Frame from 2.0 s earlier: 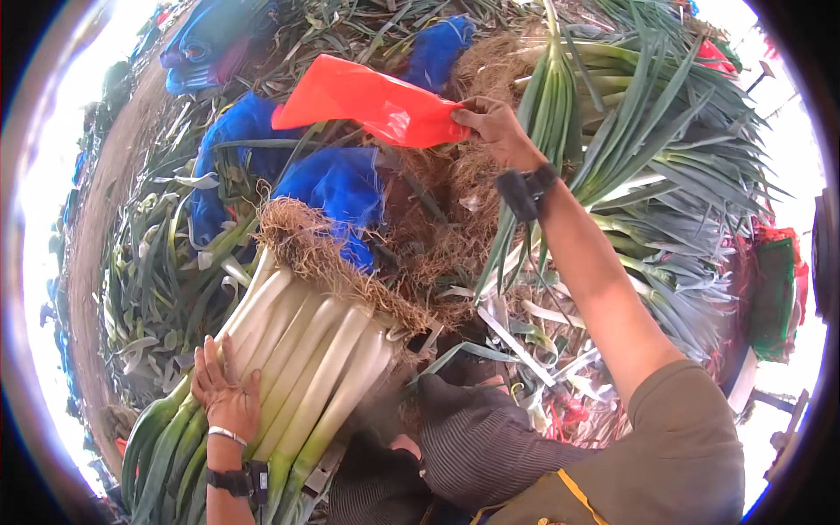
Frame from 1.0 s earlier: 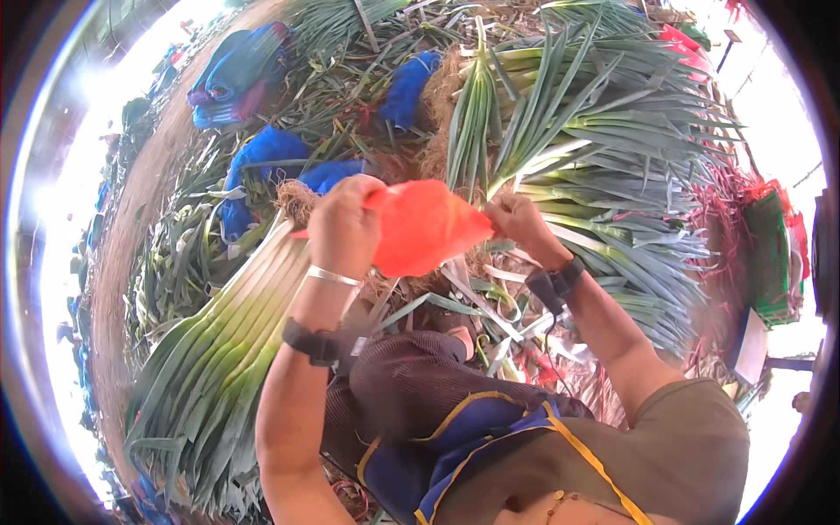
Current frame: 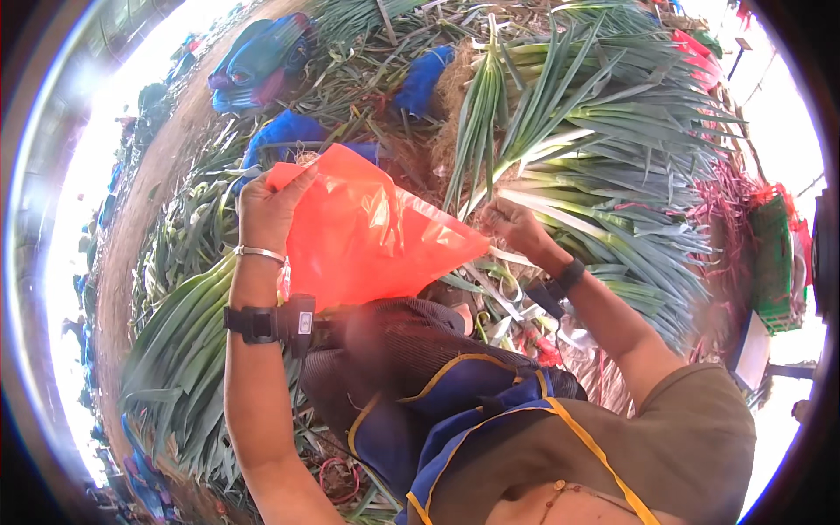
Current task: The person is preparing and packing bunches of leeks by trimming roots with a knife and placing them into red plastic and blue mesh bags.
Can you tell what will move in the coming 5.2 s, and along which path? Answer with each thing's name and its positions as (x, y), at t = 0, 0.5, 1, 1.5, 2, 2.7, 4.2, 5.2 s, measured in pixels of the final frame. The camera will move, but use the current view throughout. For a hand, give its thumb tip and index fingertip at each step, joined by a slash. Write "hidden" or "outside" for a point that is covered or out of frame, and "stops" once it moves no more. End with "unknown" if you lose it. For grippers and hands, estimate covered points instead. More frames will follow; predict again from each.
red plastic bag: (367, 234) (372, 243) (393, 246) (402, 246) (401, 243) (354, 232) (338, 331) (336, 328)
left hand: (315, 169)/(313, 174) (334, 179)/(327, 185) (372, 188)/(364, 187) (375, 192)/(366, 190) (340, 176)/(336, 174) (271, 176)/(282, 175) (263, 319)/(259, 309) (356, 326)/(355, 311)
right hand: (481, 215)/(478, 208) (434, 274)/(438, 268) (435, 284)/(443, 240) (456, 280)/(459, 263) (501, 286)/(502, 281) (435, 218)/(442, 158) (403, 389)/(376, 359) (404, 328)/(409, 310)

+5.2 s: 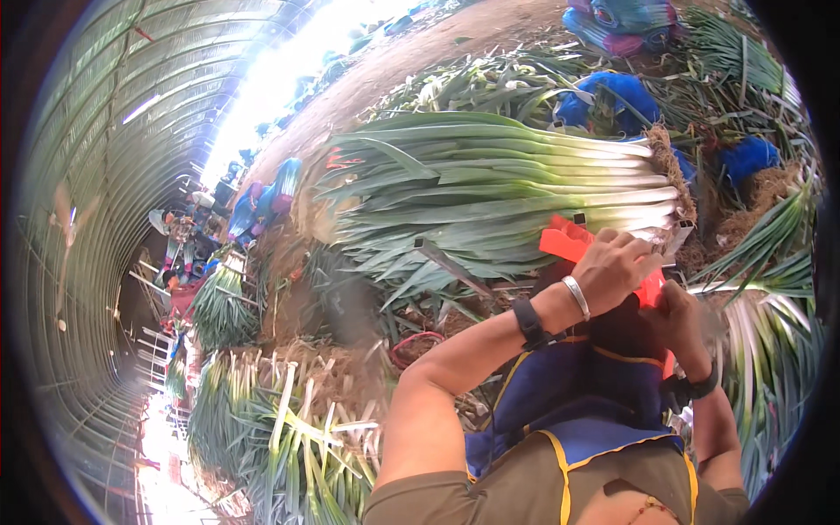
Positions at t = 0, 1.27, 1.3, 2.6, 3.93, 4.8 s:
red plastic bag: (617, 262) (635, 260) (633, 261) (681, 249) (492, 93) (513, 161)
left hand: (641, 276)/(650, 266) (665, 298)/(666, 276) (662, 297)/(663, 278) (675, 246)/(692, 220) (499, 115)/(517, 128) (545, 177)/(540, 159)
right hand: (646, 312)/(663, 304) (675, 277)/(661, 277) (672, 278)/(660, 280) (689, 260)/(691, 241) (710, 246)/(708, 252) (656, 230)/(639, 239)

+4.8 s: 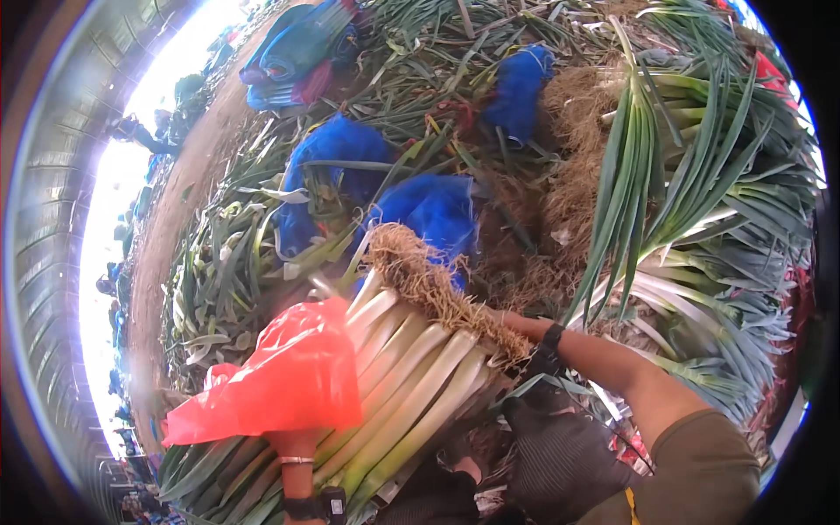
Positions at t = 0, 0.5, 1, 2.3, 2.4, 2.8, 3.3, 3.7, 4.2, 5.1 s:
red plastic bag: (278, 378) (284, 376) (282, 381) (268, 386) (268, 391) (257, 426) (375, 444) stops
long knife: (614, 409) (614, 409) (614, 409) (614, 409) (614, 409) (598, 382) (601, 343) (585, 306) (548, 293) (559, 229)
metal plate frame with rods: hidden (557, 240) (605, 154) (488, 145) stops
clump of leek roots: hidden hidden hidden hidden hidden hidden (434, 238) (440, 244) (451, 218) (505, 101)
left hand: (315, 393)/(294, 372) (317, 400)/(287, 379) (301, 404)/(280, 388) (257, 398)/(245, 388) (250, 396)/(239, 386) (193, 415)/(186, 408) (395, 238)/(366, 186) (435, 254)/(420, 222) (442, 216)/(440, 220) (520, 88)/(514, 95)
right hand: (484, 301)/(472, 322) (567, 241)/(553, 259) (616, 191)/(595, 201) (618, 372)/(614, 373) (631, 393)/(630, 389) (617, 430)/(623, 414) (622, 390)/(608, 380) (601, 337)/(597, 358) (543, 307)/(552, 325) (560, 249)/(544, 264)

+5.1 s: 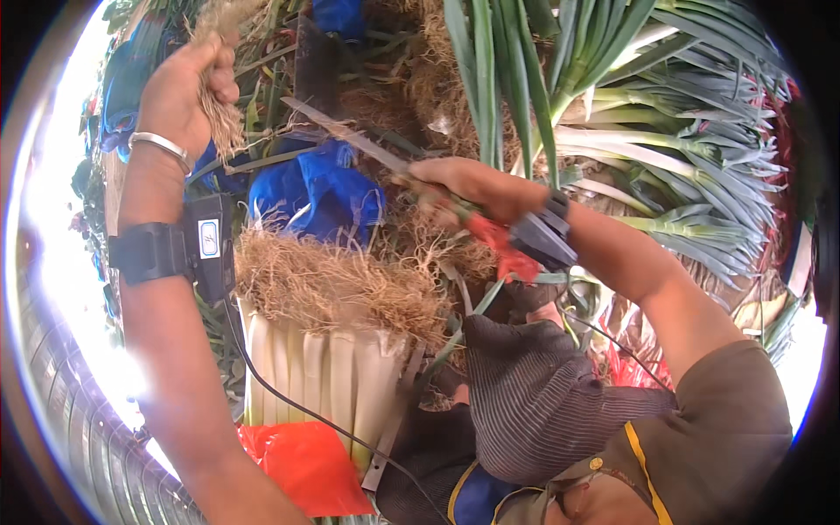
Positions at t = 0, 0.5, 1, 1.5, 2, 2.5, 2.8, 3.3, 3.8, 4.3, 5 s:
red plastic bag: (304, 466) (304, 466) (304, 466) (304, 466) (304, 466) (304, 466) (304, 466) (304, 466) (278, 498) (333, 512) (285, 407)
long knife: (387, 160) (544, 288) (552, 300) (550, 301) (515, 303) (599, 293) (639, 306) hidden hidden hidden hidden
left hand: (245, 35)/(258, 38) (382, 228)/(367, 197) (458, 268)/(425, 232) (442, 258)/(432, 253) (483, 231)/(475, 232) (582, 331)/(594, 299) (428, 501)/(418, 496) (275, 491)/(281, 493) (271, 487)/(273, 485) outside (180, 481)/(169, 477)
right hand: (420, 169)/(411, 192) (594, 319)/(589, 327) (597, 317)/(580, 328) (599, 317)/(603, 334) (538, 303)/(514, 322) (622, 299)/(618, 310) (664, 294)/(662, 276) (335, 479)/(321, 472) (314, 493)/(287, 479) (288, 518)/(286, 503) (419, 260)/(409, 233)

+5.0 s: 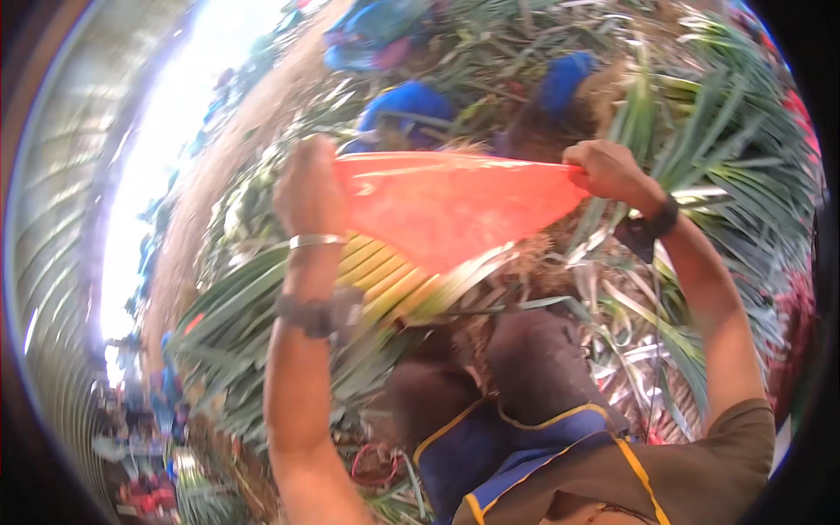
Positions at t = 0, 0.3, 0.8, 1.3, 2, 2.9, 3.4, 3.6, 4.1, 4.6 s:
red plastic bag: (449, 203) (506, 132) (511, 150) (526, 189) (527, 207) (506, 230) (501, 229) (501, 225) (500, 216) (505, 207)
left hand: (329, 161)/(329, 149) (405, 97)/(402, 89) (443, 134)/(445, 141) (444, 156)/(445, 161) (468, 155)/(475, 172) (438, 192)/(446, 195) (416, 198)/(426, 199) (414, 191)/(421, 194) (435, 171)/(443, 179) (452, 153)/(464, 144)
right hand: (577, 173)/(576, 166) (616, 152)/(615, 141) (577, 207)/(569, 208) (585, 231)/(577, 227) (564, 258)/(562, 248) (505, 279)/(513, 274) (505, 292)/(515, 285) (520, 273)/(522, 272) (527, 249)/(523, 250) (512, 238)/(515, 239)

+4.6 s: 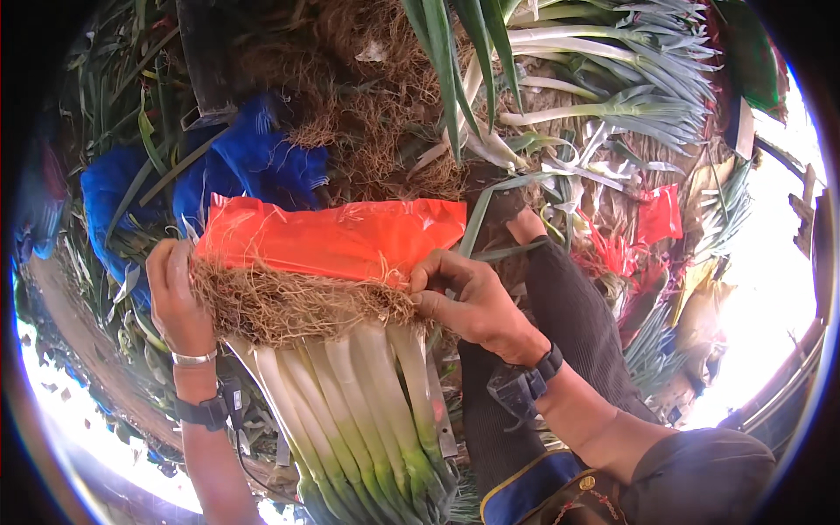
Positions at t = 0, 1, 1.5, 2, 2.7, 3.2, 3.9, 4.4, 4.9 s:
red plastic bag: (331, 239) (316, 281) (310, 295) (306, 297) (296, 295) (299, 296) (303, 291) (304, 292) (308, 295)
left hand: (190, 271)/(182, 246) (204, 335)/(194, 339) (235, 379)/(232, 375) (237, 380)/(235, 381) (225, 337)/(222, 321) (236, 333)/(219, 308) (218, 329)/(220, 310) (213, 327)/(226, 313) (255, 347)/(257, 335)
right hand: (414, 303)/(413, 292) (415, 342)/(427, 331) (425, 351)/(430, 337) (432, 354)/(428, 346) (413, 300)/(414, 305) (471, 350)/(471, 334) (476, 379)/(470, 364) (442, 348)/(433, 341) (442, 343)/(433, 296)

